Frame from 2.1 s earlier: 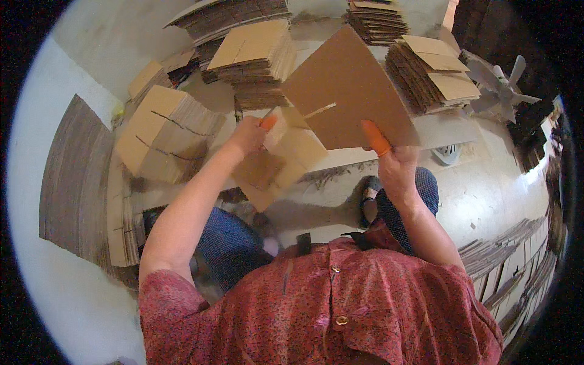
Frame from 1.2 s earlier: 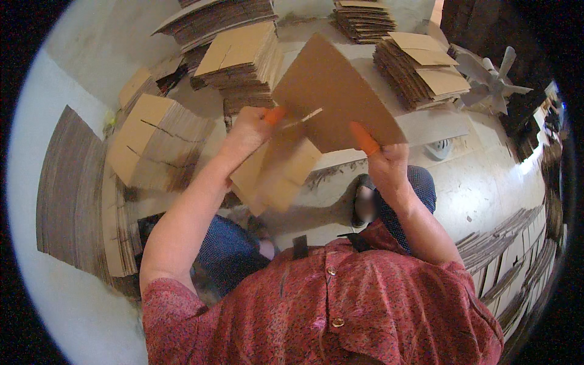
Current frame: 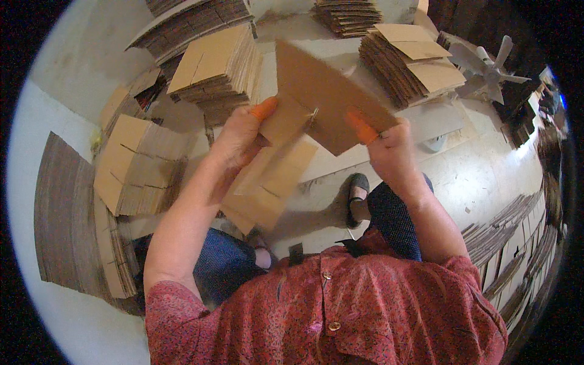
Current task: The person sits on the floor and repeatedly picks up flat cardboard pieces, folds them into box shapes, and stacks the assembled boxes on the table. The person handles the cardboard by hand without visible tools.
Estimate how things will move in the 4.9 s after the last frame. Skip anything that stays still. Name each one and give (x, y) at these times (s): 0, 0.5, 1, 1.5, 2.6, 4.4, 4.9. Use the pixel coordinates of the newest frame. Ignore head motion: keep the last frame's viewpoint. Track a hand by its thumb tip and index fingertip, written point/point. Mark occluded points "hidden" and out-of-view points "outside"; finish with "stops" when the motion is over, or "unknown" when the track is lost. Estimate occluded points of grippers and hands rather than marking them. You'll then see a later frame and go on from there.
single-slot cardboard sheet: (330, 100) (344, 96) (337, 123) (337, 123) (337, 123) hidden hidden
double-slot cardboard sheet: (278, 141) (318, 116) (304, 132) (305, 139) (331, 103) hidden hidden
single-slot cardboard sheet: (210, 57) (213, 54) (295, 55) (377, 49) (339, 122) hidden hidden
single-slot cardboard sheet: hidden hidden (212, 57) (212, 57) (212, 57) (212, 52) (339, 108)
left hand: (276, 99)/(288, 109) (225, 78)/(211, 59) (281, 108)/(283, 79) (299, 137)/(292, 134) (324, 140)/(309, 113) (194, 76)/(198, 65) (300, 189)/(286, 166)
right hand: (352, 128)/(353, 122) (355, 106)/(358, 105) (349, 57)/(326, 59) (387, 82)/(381, 70) (397, 125)/(404, 105) (319, 87)/(315, 82) (355, 124)/(349, 119)

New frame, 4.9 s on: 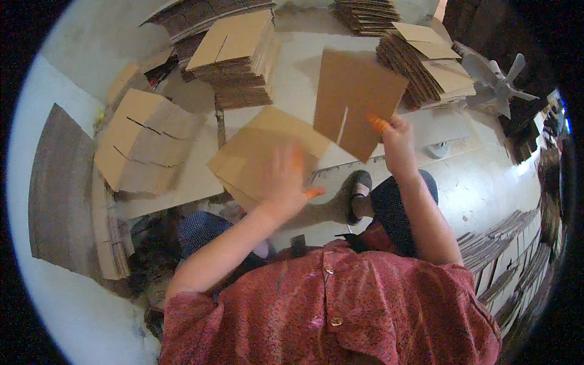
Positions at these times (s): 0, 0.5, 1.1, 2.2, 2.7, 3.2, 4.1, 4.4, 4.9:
single-slot cardboard sheet: (356, 100) (357, 105) (336, 86) (348, 90) (354, 85) (354, 85) hidden hidden (376, 92)
double-slot cardboard sheet: (265, 155) (265, 152) (291, 150) (317, 110) (324, 104) (324, 104) (313, 142) (320, 140) (342, 104)
single-slot cardboard sheet: (232, 39) (232, 39) (232, 39) (229, 37) (229, 25) (229, 7) (372, 66) (359, 89) (347, 116)
left hand: (308, 177)/(297, 152) (293, 171)/(286, 156) (279, 119)/(277, 123) (227, 64)/(216, 44) (215, 48)/(216, 46) (215, 35)/(218, 27) (304, 134)/(306, 120) (308, 134)/(309, 123) (325, 132)/(316, 112)
right hand: (371, 117)/(365, 112) (369, 137)/(366, 131) (352, 119)/(350, 114) (357, 109)/(357, 105) (389, 65)/(378, 53) (348, 51)/(328, 45) (395, 101)/(389, 93) (374, 126)/(372, 120) (358, 144)/(360, 135)

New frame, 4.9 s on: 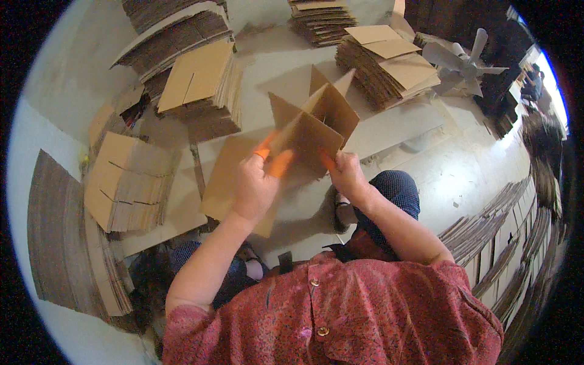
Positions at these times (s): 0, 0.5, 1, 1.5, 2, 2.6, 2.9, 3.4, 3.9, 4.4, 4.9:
single-slot cardboard sheet: (334, 105) (324, 103) outside (387, 44) hidden hidden hidden hidden hidden hidden hidden
double-slot cardboard sheet: (303, 123) (323, 112) outside (395, 50) hidden hidden hidden hidden hidden hidden hidden
single-slot cardboard sheet: (307, 135) (324, 116) outside (404, 58) hidden hidden hidden hidden hidden hidden hidden
single-slot cardboard sheet: (195, 76) (195, 76) (195, 76) (198, 68) (272, 100) (310, 114) (293, 113) (295, 122) (294, 146) stops
double-slot cardboard sheet: (230, 182) (230, 182) (230, 182) (230, 182) (230, 182) (255, 183) (249, 183) (266, 153) (271, 130) (260, 152) (268, 155)
single-slot cardboard sheet: hidden hidden hidden hidden (191, 77) (191, 77) (191, 77) (191, 77) (196, 69) (308, 67) (317, 71)
left hand: (287, 154)/(277, 136) (347, 174)/(329, 131) (247, 121)/(222, 87) (196, 95)/(195, 83) (249, 142)/(256, 121) (250, 167)/(248, 169) (241, 152)/(246, 157) (234, 125)/(220, 114) (190, 88)/(190, 74) (255, 161)/(245, 146) (258, 168)/(256, 160)
right hand: (325, 158)/(326, 149) (334, 127)/(324, 117) (407, 48)/(400, 12) (371, 64)/(373, 51) (314, 101)/(299, 102) (333, 144)/(327, 135) (313, 146)/(309, 141) (307, 142)/(307, 143) (323, 102)/(331, 86) (334, 94)/(329, 86) (338, 104)/(335, 104)

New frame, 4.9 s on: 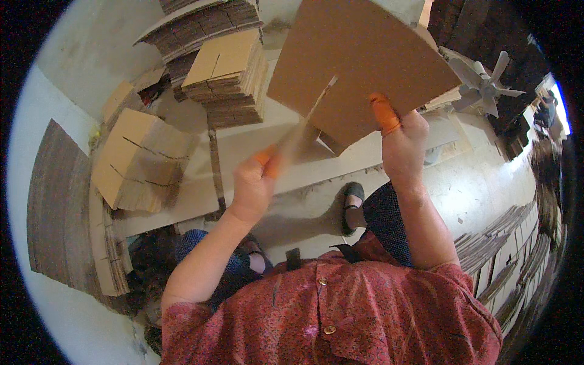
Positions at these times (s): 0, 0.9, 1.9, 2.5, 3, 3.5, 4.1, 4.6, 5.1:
single-slot cardboard sheet: (330, 143) (330, 143) (415, 58) hidden hidden hidden hidden hidden hidden
double-slot cardboard sheet: (292, 148) (314, 115) (420, 64) hidden hidden hidden hidden hidden hidden
single-slot cardboard sheet: (356, 71) (320, 138) (432, 73) hidden hidden hidden hidden hidden hidden
single-slot cardboard sheet: (222, 57) (222, 57) (231, 50) (252, 57) (312, 135) (315, 133) (358, 107) (349, 89) (357, 87)
double-slot cardboard sheet: (122, 156) (122, 156) (122, 156) (122, 156) (121, 151) (129, 145) (211, 156) (271, 161) (270, 171)
left hand: (281, 160)/(279, 151) (283, 150)/(300, 124) (227, 81)/(223, 56) (253, 104)/(255, 87) (135, 169)/(119, 164) (143, 163)/(142, 167) (209, 154)/(207, 136) (268, 167)/(272, 151) (272, 158)/(273, 145)
right hand: (371, 105)/(368, 105) (363, 110)/(369, 94) (411, 77)/(405, 66) (357, 80)/(354, 81) (332, 152)/(338, 159) (336, 155)/(334, 147) (371, 158)/(370, 147) (367, 139)/(367, 118) (370, 141)/(372, 117)

